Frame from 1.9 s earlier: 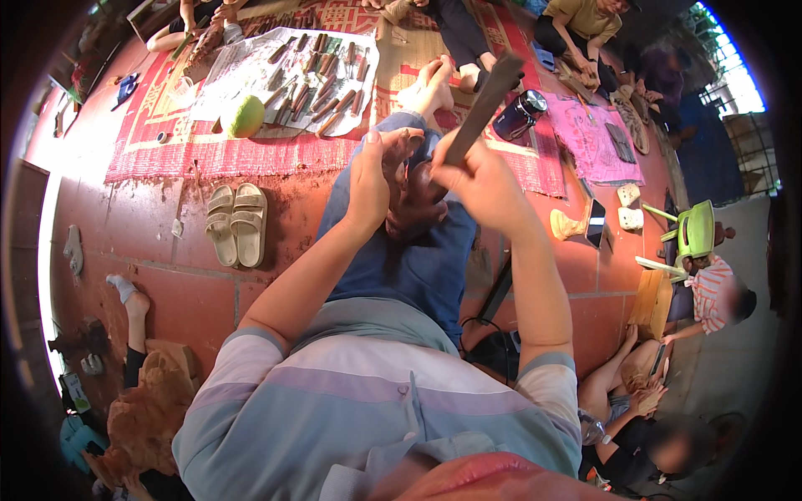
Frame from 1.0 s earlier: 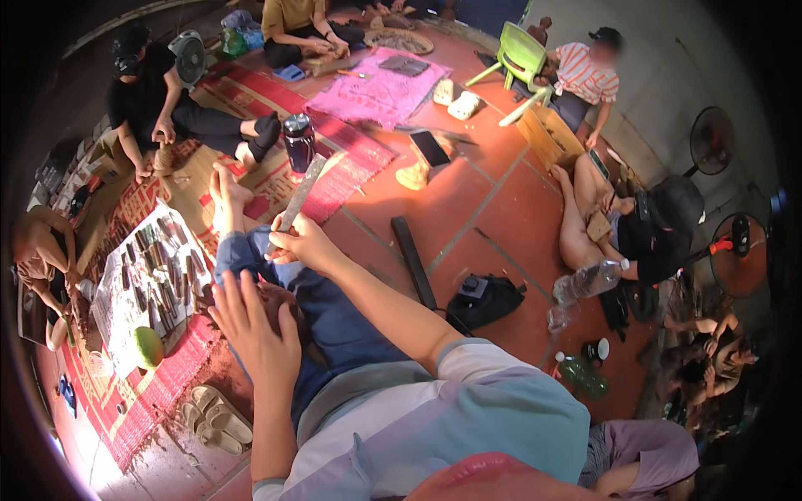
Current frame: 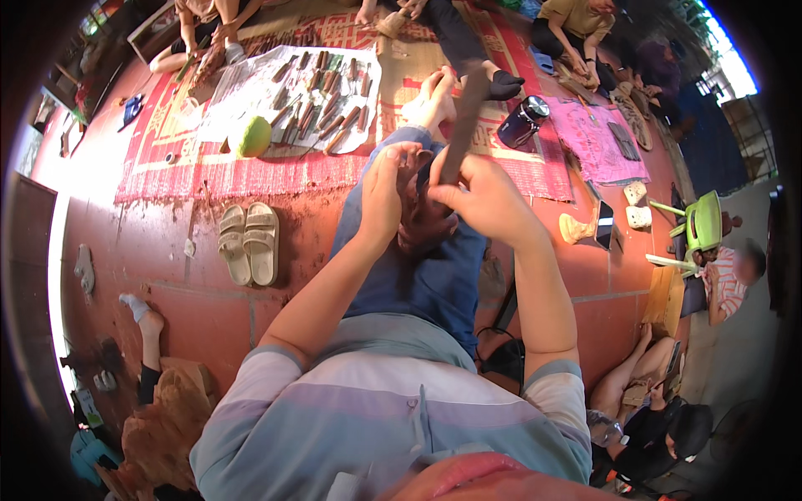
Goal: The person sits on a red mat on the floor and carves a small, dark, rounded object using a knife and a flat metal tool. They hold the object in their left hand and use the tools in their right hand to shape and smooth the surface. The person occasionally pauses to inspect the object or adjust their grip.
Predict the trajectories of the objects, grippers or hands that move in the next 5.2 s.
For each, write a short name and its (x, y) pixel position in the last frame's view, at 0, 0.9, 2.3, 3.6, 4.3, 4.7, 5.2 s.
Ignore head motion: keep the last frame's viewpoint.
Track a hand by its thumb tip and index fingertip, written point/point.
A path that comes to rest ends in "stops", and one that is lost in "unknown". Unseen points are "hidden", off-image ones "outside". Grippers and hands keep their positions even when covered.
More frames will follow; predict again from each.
dark reddish-brown carved wooden figurine: (422, 207) (404, 212) (420, 207) (415, 196) (424, 213) (428, 212) (430, 209)
long flat metal carving blade: (464, 125) (390, 121) (494, 217) (500, 224) (466, 130) (474, 116) (477, 119)
left hand: (391, 149)/(416, 151) (377, 147)/(399, 140) (353, 142)/(373, 148) (461, 260)/(476, 219) (395, 162)/(416, 151) (380, 160)/(417, 154) (380, 160)/(417, 159)
right hand: (442, 184)/(448, 174) (411, 183)/(416, 174) (458, 207)/(462, 208) (473, 217)/(472, 215) (443, 194)/(443, 187) (448, 170)/(452, 159) (456, 164)/(458, 159)

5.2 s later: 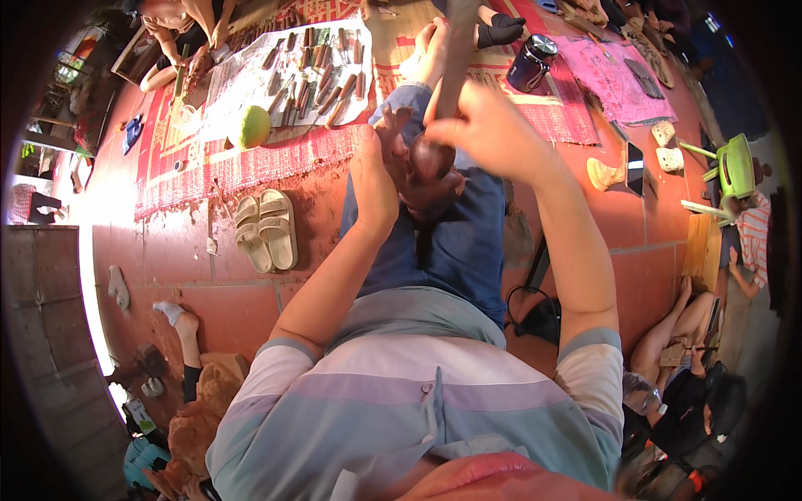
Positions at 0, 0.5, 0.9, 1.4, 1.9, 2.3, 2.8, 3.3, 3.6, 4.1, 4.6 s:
dark reddish-brown carved wooden figurine: (426, 173) (426, 175) (420, 177) (420, 170) (409, 158) (396, 141) (444, 164) (409, 150) (432, 196) (416, 190) (415, 148)
long flat metal carving blade: (455, 65) (451, 67) (442, 65) (474, 19) (497, 127) (498, 139) (496, 143) (504, 143) (510, 140) (510, 144) (496, 137)
left hand: (359, 131)/(402, 121) (363, 132)/(403, 118) (357, 138)/(386, 129) (359, 131)/(382, 116) (469, 193)/(471, 148) (460, 158)/(461, 126) (453, 185)/(473, 159) (467, 165)/(464, 153) (476, 161)/(483, 151) (455, 175)/(479, 171) (467, 154)/(472, 140)
right hand: (441, 119)/(443, 114) (438, 136)/(439, 125) (421, 148)/(421, 143) (450, 78)/(451, 74) (458, 135)/(457, 133) (459, 145)/(455, 139) (462, 147)/(465, 143) (471, 144)/(472, 138) (476, 144)/(475, 137) (481, 139)/(481, 137) (471, 136)/(463, 144)

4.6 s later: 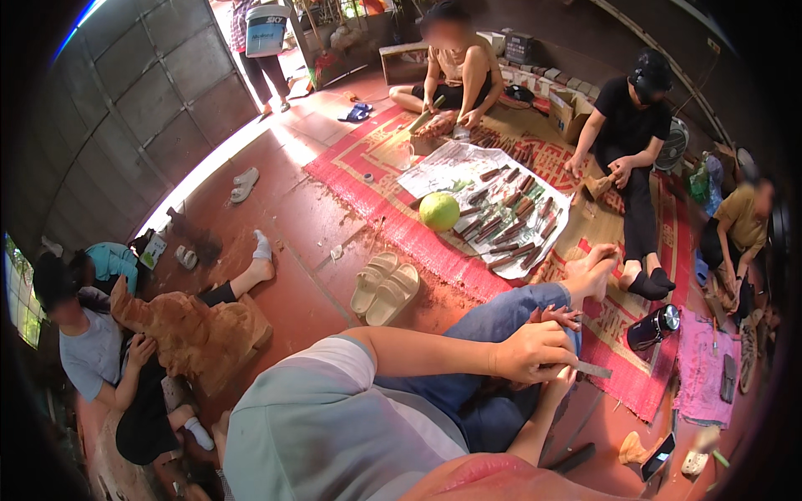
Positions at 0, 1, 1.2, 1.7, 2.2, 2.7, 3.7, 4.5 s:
dark reddish-brown carved wooden figurine: (536, 338) (529, 359) stops
left hand: (561, 367)/(572, 361) (559, 365)/(561, 359) (559, 365)/(562, 360) (559, 336)/(568, 346) (504, 391)/(527, 359) (536, 378)/(565, 339) (550, 370)/(572, 358) (510, 379)/(530, 337)

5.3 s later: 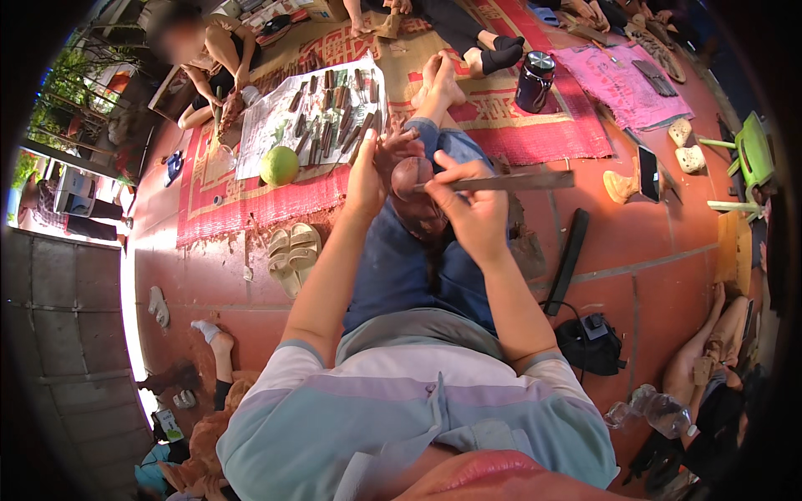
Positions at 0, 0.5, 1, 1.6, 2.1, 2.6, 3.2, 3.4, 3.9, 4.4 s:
dark reddish-brown carved wooden figurine: (415, 190) (422, 191) (434, 193) (426, 188) (431, 185) (430, 186) (418, 190) stops
long flat metal carving blade: (499, 183) (469, 115) (491, 111) (468, 108) (486, 101) (478, 107) (464, 116) (504, 97) (469, 106) (464, 105)
left hand: (372, 132)/(410, 136) (373, 130)/(410, 134) (395, 128)/(422, 142) (386, 129)/(412, 140) (390, 130)/(416, 139) (389, 129)/(415, 137) (372, 136)/(399, 143) stops
right hand: (429, 187)/(439, 179) (429, 148)/(436, 141) (459, 129)/(465, 129) (438, 138)/(447, 125) (450, 121)/(458, 114) (453, 132)/(460, 126) (432, 141)/(439, 137) (448, 126)/(455, 125) (435, 130)/(444, 128) (425, 134)/(436, 129)

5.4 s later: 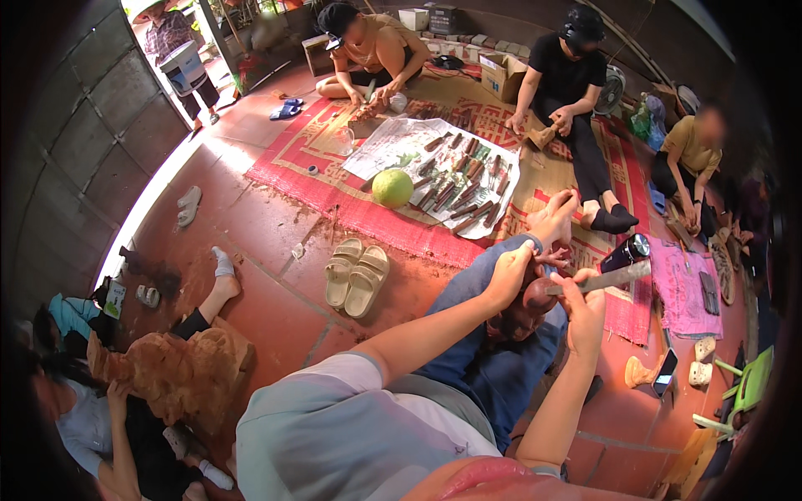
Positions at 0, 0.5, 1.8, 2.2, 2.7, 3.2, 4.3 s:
long flat metal carving blade: (603, 281) (610, 287) (623, 299) (615, 326) (612, 322) (616, 322) (597, 290)
left hand: (527, 242)/(538, 264) (529, 241)/(540, 262) (531, 242)/(543, 256) (560, 324)/(578, 312) (524, 304)/(538, 282) (550, 241)/(560, 246) (513, 214)/(538, 239)
right hand: (575, 279)/(583, 280) (574, 283)/(584, 282) (593, 289)/(599, 292) (597, 314)/(600, 307) (586, 312)/(590, 308) (587, 310)/(589, 310) (572, 288)/(578, 283)

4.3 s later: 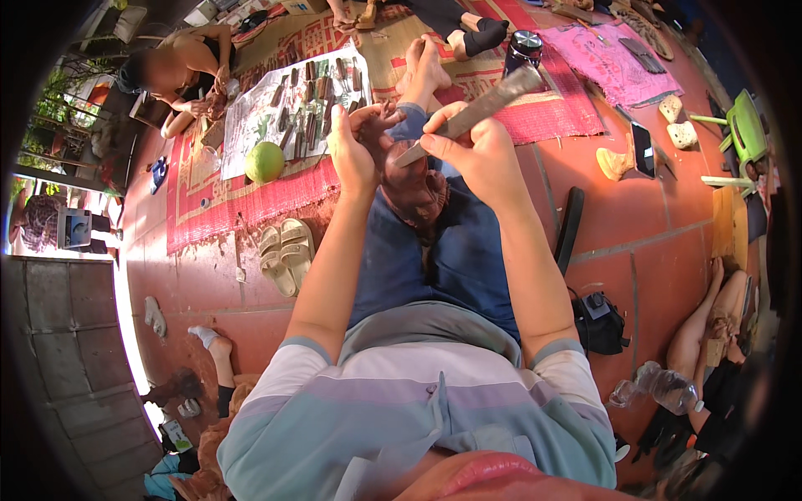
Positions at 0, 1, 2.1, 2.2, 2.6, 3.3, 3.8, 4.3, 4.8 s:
dark reddish-brown carved wooden figurine: (407, 179) (414, 177) (433, 172) (436, 175) (438, 173) (438, 173) (436, 168) (434, 171) (436, 161)
long flat metal carving blade: (472, 114) (535, 172) (527, 177) (527, 176) (535, 135) (391, 122) (397, 119) (403, 139) (396, 132)
left hand: (332, 110)/(379, 109) (399, 247)/(395, 219) (403, 165)/(403, 159) (408, 156)/(402, 151) (392, 164)/(399, 150) (440, 212)/(404, 169) (440, 211)/(405, 168) (442, 209)/(404, 170) (443, 207)/(408, 163)
right hand: (439, 132)/(444, 122) (520, 168)/(519, 160) (524, 173)/(521, 169) (523, 173)/(521, 168) (519, 138)/(521, 131) (392, 147)/(382, 142) (388, 137)/(379, 130) (396, 151)/(387, 146) (389, 147)/(379, 140)

